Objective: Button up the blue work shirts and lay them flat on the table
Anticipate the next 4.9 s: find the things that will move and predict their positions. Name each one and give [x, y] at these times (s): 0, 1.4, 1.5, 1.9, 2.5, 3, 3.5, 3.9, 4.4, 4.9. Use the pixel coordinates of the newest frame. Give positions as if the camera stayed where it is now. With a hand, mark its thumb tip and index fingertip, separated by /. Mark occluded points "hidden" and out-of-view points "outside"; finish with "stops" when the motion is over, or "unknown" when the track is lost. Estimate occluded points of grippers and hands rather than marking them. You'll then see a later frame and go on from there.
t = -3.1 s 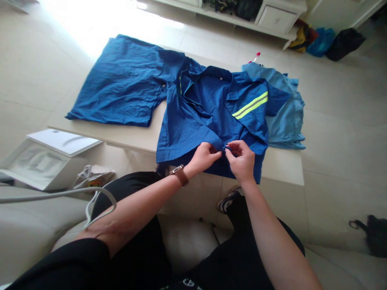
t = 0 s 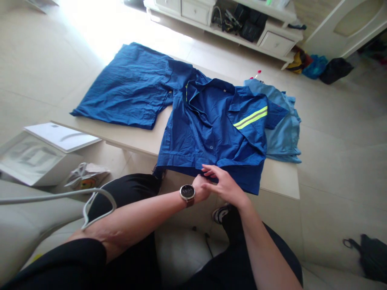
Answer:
left hand: [210, 189]/[213, 188] [196, 152]/[198, 150] [203, 152]/[205, 148] [210, 149]/[211, 148] [216, 151]/[219, 151] [216, 155]/[219, 153] [229, 161]/[228, 164] [238, 162]/[229, 160] [233, 156]/[228, 154] [225, 165]/[227, 163]
right hand: [199, 185]/[200, 167] [241, 162]/[236, 162] [241, 162]/[235, 161] [241, 162]/[235, 161] [245, 159]/[238, 153] [234, 160]/[232, 144] [229, 154]/[231, 147] [232, 154]/[236, 148] [238, 160]/[236, 150] [232, 161]/[228, 161]

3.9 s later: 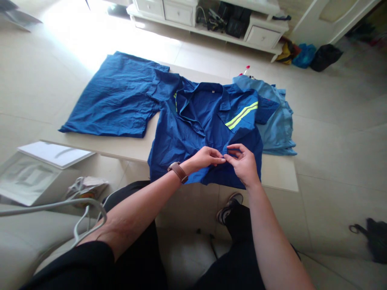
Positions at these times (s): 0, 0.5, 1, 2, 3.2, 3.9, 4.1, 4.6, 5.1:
left hand: [229, 162]/[222, 161] [224, 156]/[220, 155] [218, 166]/[221, 164] [203, 160]/[207, 157] [210, 154]/[215, 156] [211, 155]/[214, 156] stops
right hand: [223, 154]/[227, 148] [231, 160]/[228, 150] [225, 162]/[221, 161] [227, 161]/[223, 163] [219, 154]/[219, 157] [214, 159]/[213, 156] [219, 159]/[219, 159] [220, 157]/[219, 159] [217, 155]/[216, 159]

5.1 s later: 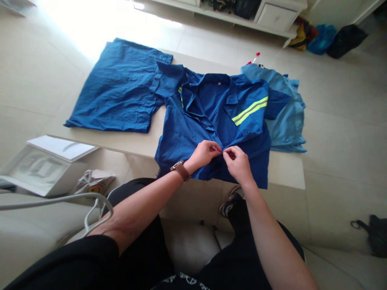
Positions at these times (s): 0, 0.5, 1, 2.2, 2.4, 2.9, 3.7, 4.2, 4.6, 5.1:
left hand: [219, 154]/[222, 154] [224, 153]/[223, 154] [222, 152]/[222, 154] [219, 155]/[221, 153] [219, 155]/[221, 153] [218, 162]/[219, 161] [218, 166]/[218, 164] [218, 162]/[217, 161] [215, 168]/[216, 169] [213, 175]/[212, 173]
right hand: [224, 152]/[223, 156] [224, 153]/[223, 154] [224, 154]/[223, 154] [224, 151]/[227, 152] [230, 156]/[232, 151] [230, 152]/[233, 148] [235, 149]/[236, 152] [244, 150]/[240, 147] [233, 147]/[239, 142] [238, 153]/[236, 153]

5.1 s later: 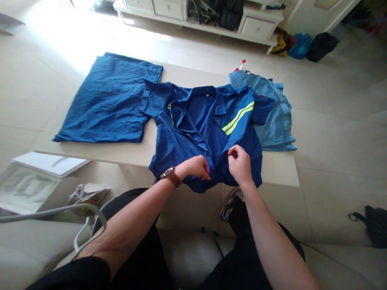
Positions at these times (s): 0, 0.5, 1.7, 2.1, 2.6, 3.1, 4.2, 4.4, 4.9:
left hand: [208, 179]/[207, 178] [206, 150]/[207, 148] [215, 155]/[216, 153] [216, 151]/[216, 152] [212, 154]/[216, 153] [213, 155]/[215, 152] [214, 156]/[211, 146] [214, 157]/[214, 149] [214, 163]/[213, 156]
right hand: [231, 156]/[229, 156] [230, 153]/[223, 151] [215, 155]/[215, 153] [222, 154]/[215, 152] [218, 153]/[216, 153] [221, 153]/[218, 153] [220, 153]/[219, 155] [220, 152]/[221, 155] [228, 154]/[225, 152]

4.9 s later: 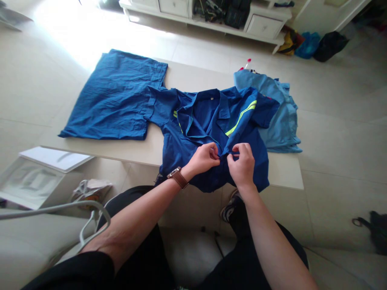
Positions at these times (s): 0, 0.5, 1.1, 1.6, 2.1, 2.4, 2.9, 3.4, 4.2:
left hand: [218, 163]/[217, 156] [217, 164]/[215, 159] [216, 166]/[217, 160] [209, 154]/[207, 152] [209, 134]/[203, 134] [214, 148]/[214, 146] [212, 149]/[213, 148] [214, 145]/[218, 146] [216, 149]/[217, 149]
right hand: [232, 155]/[229, 152] [230, 153]/[224, 152] [240, 154]/[230, 149] [239, 148]/[240, 153] [244, 148]/[246, 147] [230, 150]/[233, 150] [225, 158]/[226, 159] [232, 158]/[228, 153] [236, 154]/[236, 148]

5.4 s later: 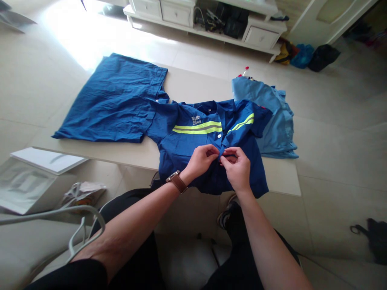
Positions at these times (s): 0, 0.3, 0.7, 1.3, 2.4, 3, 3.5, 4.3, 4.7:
left hand: [217, 156]/[219, 156] [222, 157]/[221, 158] [222, 153]/[219, 155] [220, 156]/[215, 150] [218, 157]/[219, 156] [217, 154]/[217, 157] [217, 168]/[217, 159] [212, 170]/[212, 164] [214, 172]/[215, 166]
right hand: [221, 155]/[224, 151] [222, 157]/[223, 153] [221, 156]/[223, 155] [220, 158]/[222, 155] [221, 158]/[222, 154] [219, 159]/[219, 156] [225, 158]/[227, 153] [231, 162]/[231, 163] [237, 160]/[226, 157]

